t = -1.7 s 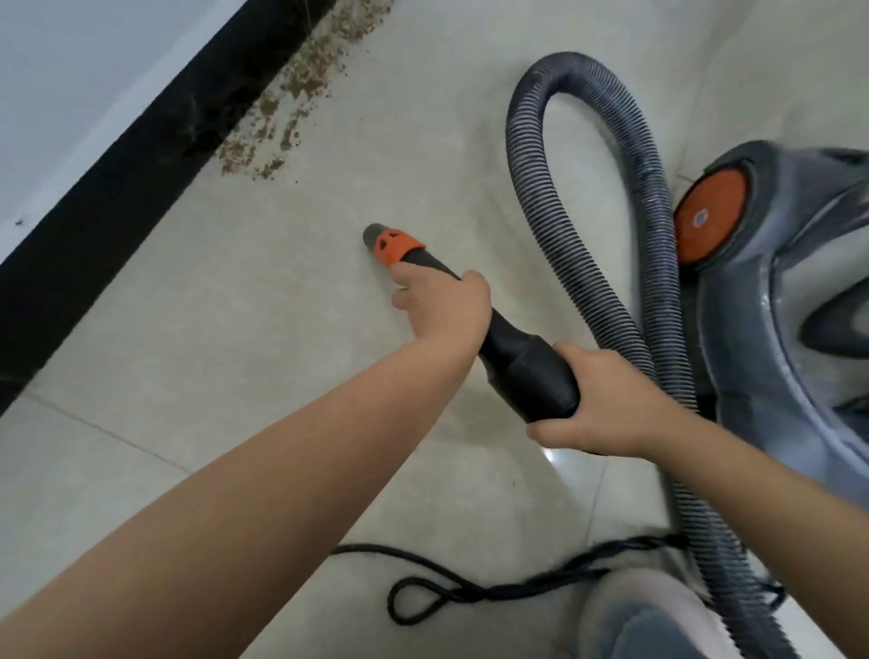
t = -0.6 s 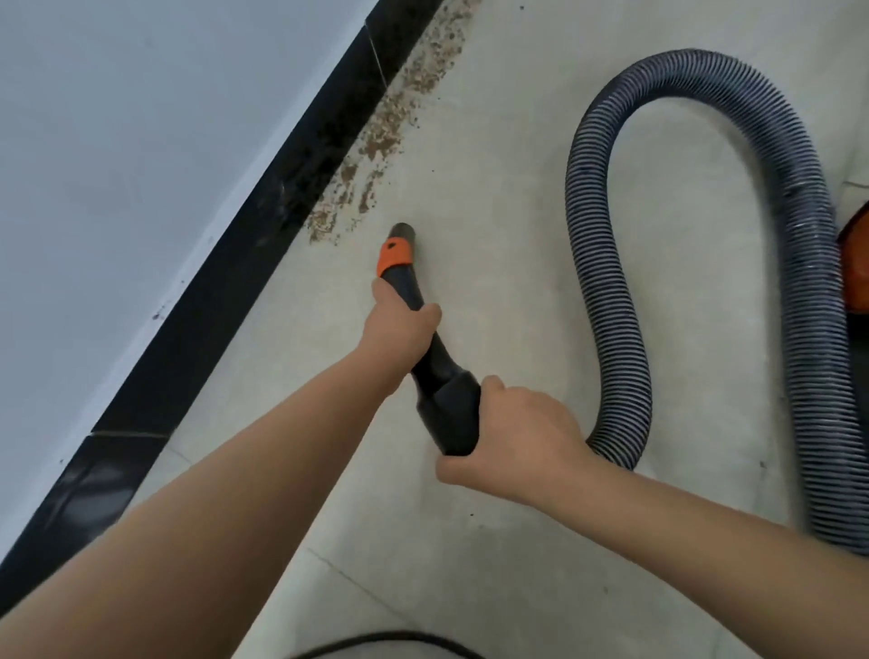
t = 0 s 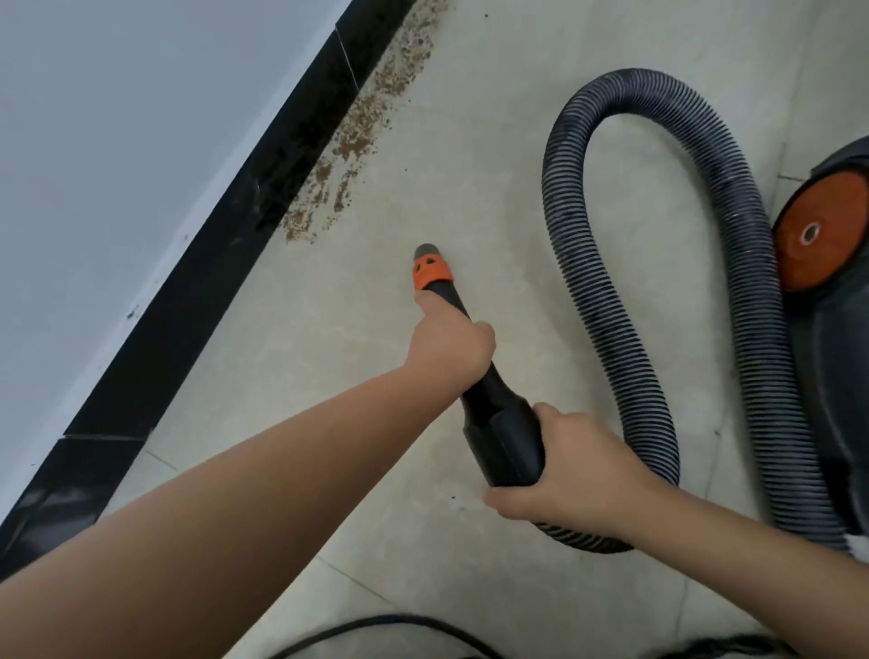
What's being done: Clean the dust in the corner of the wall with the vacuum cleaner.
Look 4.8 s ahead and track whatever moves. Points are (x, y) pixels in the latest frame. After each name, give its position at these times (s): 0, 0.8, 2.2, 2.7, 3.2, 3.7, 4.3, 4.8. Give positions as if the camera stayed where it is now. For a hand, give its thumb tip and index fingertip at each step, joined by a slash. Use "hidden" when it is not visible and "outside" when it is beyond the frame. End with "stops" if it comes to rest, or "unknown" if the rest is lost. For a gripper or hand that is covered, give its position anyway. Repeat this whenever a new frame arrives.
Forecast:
vacuum hose with black and orange nozzle handle: (487, 401) (446, 269) (334, 321) (343, 306) (313, 404) (333, 319) (337, 386) (355, 302)
left hand: (473, 319)/(421, 294) (426, 201)/(381, 190) (305, 253)/(272, 245) (307, 238)/(272, 229) (269, 339)/(229, 335) (299, 257)/(269, 256) (293, 319)/(258, 316) (326, 238)/(302, 241)
right hand: (476, 491)/(515, 438) (432, 312)/(462, 298) (330, 363)/(363, 338) (340, 348)/(372, 318) (316, 454)/(348, 412) (328, 368)/(364, 339) (332, 440)/(369, 396) (344, 351)/(386, 324)

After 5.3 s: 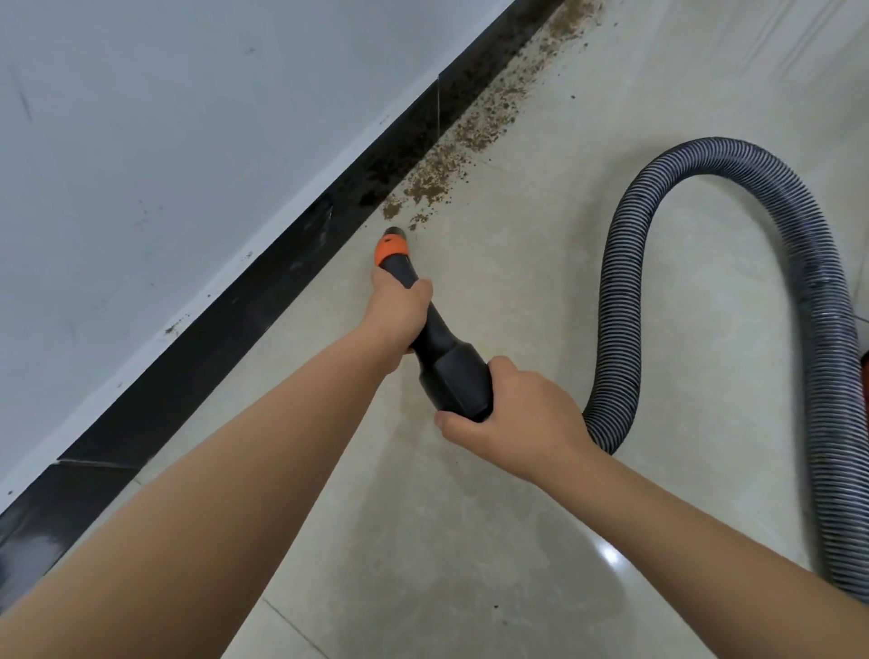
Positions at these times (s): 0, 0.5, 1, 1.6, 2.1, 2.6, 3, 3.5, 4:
vacuum hose with black and orange nozzle handle: (437, 348) (457, 324) (473, 320) (401, 332) (431, 292) (435, 284) (435, 361) (392, 388) (426, 337)
left hand: (423, 276)/(387, 270) (442, 257)/(411, 255) (454, 250)/(420, 245) (386, 260)/(357, 257) (421, 225)/(389, 222) (424, 219)/(394, 222) (401, 287)/(363, 273) (361, 320)/(329, 317) (394, 272)/(356, 270)
right hand: (432, 405)/(478, 387) (449, 375)/(495, 361) (466, 368)/(507, 356) (393, 384)/(436, 364) (425, 335)/(465, 322) (434, 326)/(471, 311) (439, 410)/(479, 379) (397, 442)/(439, 407) (430, 389)/(469, 362)

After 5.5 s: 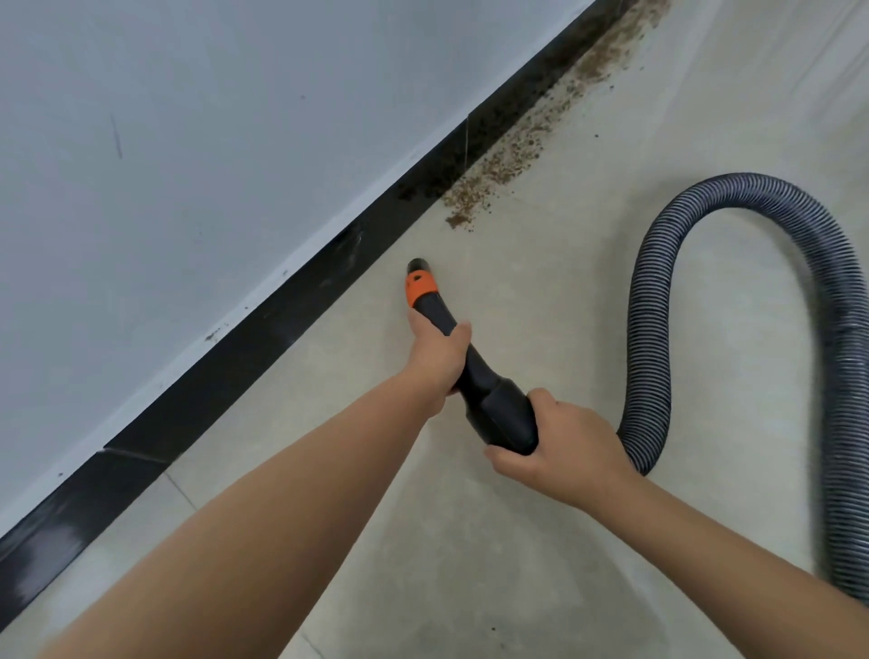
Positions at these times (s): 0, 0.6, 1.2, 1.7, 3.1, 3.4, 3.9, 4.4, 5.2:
vacuum hose with black and orange nozzle handle: (482, 386) (550, 328) (510, 298) (489, 270) (516, 301) (510, 282) (530, 285) (499, 307) (477, 254)
left hand: (463, 318)/(417, 306) (539, 285)/(508, 302) (510, 253)/(465, 243) (477, 230)/(440, 217) (518, 248)/(481, 217) (512, 234)/(472, 203) (534, 235)/(496, 204) (499, 253)/(463, 223) (485, 212)/(458, 189)
right hand: (481, 438)/(522, 417) (562, 371)/(592, 372) (504, 322)/(542, 326) (469, 293)/(507, 289) (491, 327)/(530, 323) (488, 309)/(525, 304) (505, 306)/(544, 304) (476, 330)/(511, 322) (457, 274)/(491, 273)

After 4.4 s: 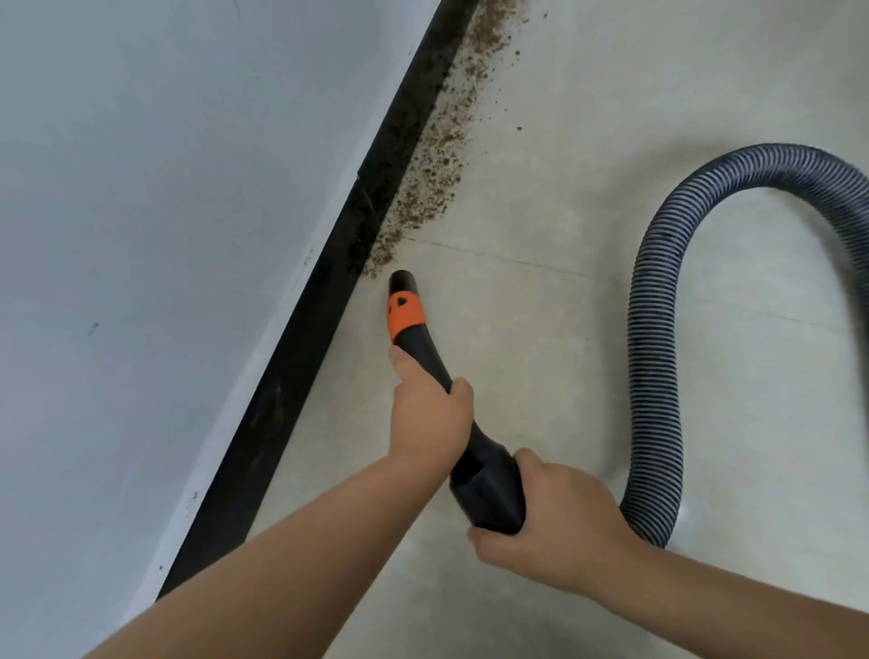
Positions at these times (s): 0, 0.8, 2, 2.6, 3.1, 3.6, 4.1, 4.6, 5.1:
vacuum hose with black and orange nozzle handle: (475, 459) (427, 375) (441, 564) (430, 393) (467, 333) (485, 342) (473, 393) (545, 334) (520, 271)
left hand: (453, 375)/(396, 337) (418, 311)/(377, 281) (411, 474)/(349, 436) (419, 331)/(371, 301) (464, 278)/(423, 255) (464, 282)/(408, 262) (451, 330)/(395, 302) (508, 268)/(447, 249) (495, 215)/(440, 200)
right hand: (457, 521)/(497, 480) (410, 426)/(451, 401) outside/(476, 586) (422, 451)/(465, 420) (459, 385)/(506, 365) (485, 390)/(523, 360) (468, 449)/(507, 416) (527, 386)/(571, 359) (496, 318)/(546, 287)

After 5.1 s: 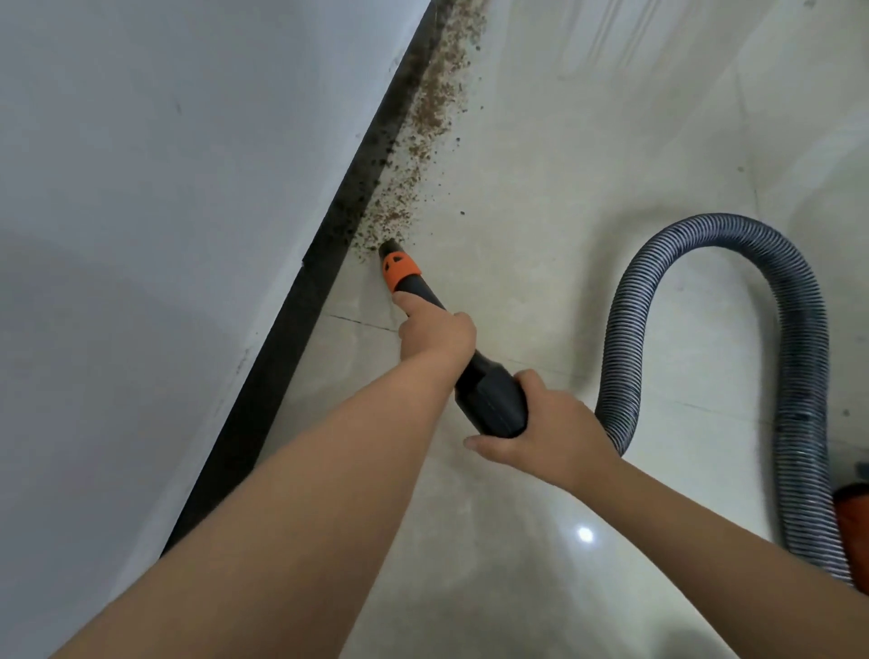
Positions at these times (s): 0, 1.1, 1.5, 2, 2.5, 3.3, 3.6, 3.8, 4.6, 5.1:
vacuum hose with black and orange nozzle handle: (478, 376) (541, 386) (486, 396) (443, 332) (486, 386) (463, 342) (525, 364) (493, 353) (564, 340) (513, 342)
left hand: (451, 316)/(392, 293) (515, 324)/(457, 299) (459, 336)/(405, 321) (424, 279)/(378, 268) (462, 326)/(401, 299) (448, 291)/(402, 273) (500, 309)/(441, 281) (477, 301)/(422, 280) (552, 294)/(495, 257) (486, 295)/(427, 263)
right hand: (459, 433)/(504, 396) (552, 451)/(590, 414) (502, 463)/(533, 419) (450, 385)/(480, 349) (491, 439)/(525, 402) (475, 396)/(505, 360) (527, 415)/(560, 382) (504, 405)/(533, 373) (556, 376)/(591, 357) (504, 378)/(535, 353)

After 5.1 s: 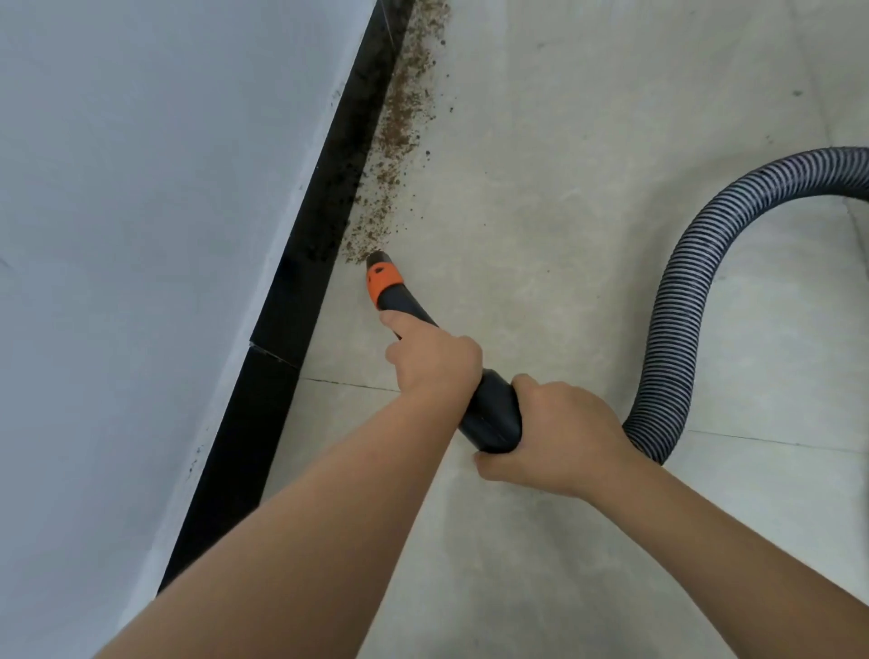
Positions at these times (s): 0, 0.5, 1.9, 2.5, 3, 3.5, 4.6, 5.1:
vacuum hose with black and orange nozzle handle: (485, 395) (439, 378) (401, 464) (440, 427) (416, 329) (423, 305) (430, 286) (431, 304)
left hand: (450, 341)/(383, 313) (412, 330)/(358, 305) (384, 406)/(333, 371) (420, 369)/(365, 336) (412, 280)/(366, 256) (419, 260)/(380, 239) unknown
right hand: (470, 447)/(507, 411) (425, 432)/(461, 397) (392, 526)/(426, 475) (428, 483)/(465, 440) (409, 375)/(447, 342) (415, 349)/(453, 316) (422, 336)/(459, 301) (427, 354)/(464, 325)

